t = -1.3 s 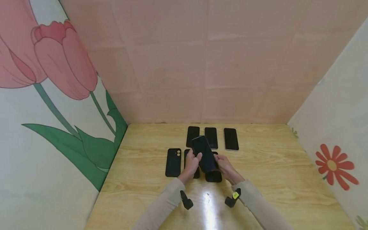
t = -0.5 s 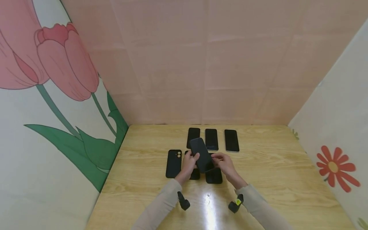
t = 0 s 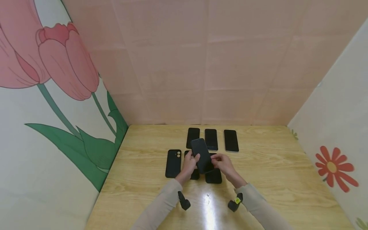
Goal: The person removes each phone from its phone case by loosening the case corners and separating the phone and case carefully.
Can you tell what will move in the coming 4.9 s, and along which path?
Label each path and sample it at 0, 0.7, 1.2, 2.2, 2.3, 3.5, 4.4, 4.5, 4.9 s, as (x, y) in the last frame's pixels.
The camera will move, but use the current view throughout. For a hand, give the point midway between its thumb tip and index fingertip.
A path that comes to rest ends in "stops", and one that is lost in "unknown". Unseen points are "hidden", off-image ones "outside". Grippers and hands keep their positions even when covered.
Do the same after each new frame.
black smartphone: (202, 156) (202, 157) (203, 156) (201, 155) (201, 155) (206, 154) (217, 151) (219, 151) (228, 147)
right hand: (219, 160) (217, 162) (218, 161) (216, 160) (216, 160) (221, 159) (232, 158) (234, 157) (243, 155)

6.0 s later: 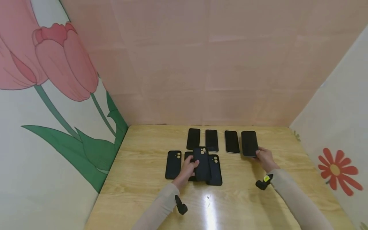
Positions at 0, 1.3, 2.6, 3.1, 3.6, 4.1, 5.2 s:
black phone case: (201, 164) (200, 165) (205, 167) (210, 167) (219, 169) (228, 171) (236, 173)
left hand: (205, 159) (203, 160) (208, 162) (213, 162) (221, 164) (230, 166) (240, 170)
right hand: (264, 151) (268, 150) (269, 152) (270, 152) (266, 156) stops

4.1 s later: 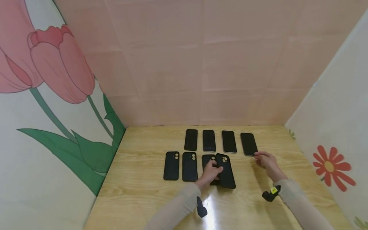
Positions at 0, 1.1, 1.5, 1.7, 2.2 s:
black phone case: (225, 171) (234, 172) stops
left hand: (228, 166) (237, 169) (236, 167) (236, 166) (224, 160)

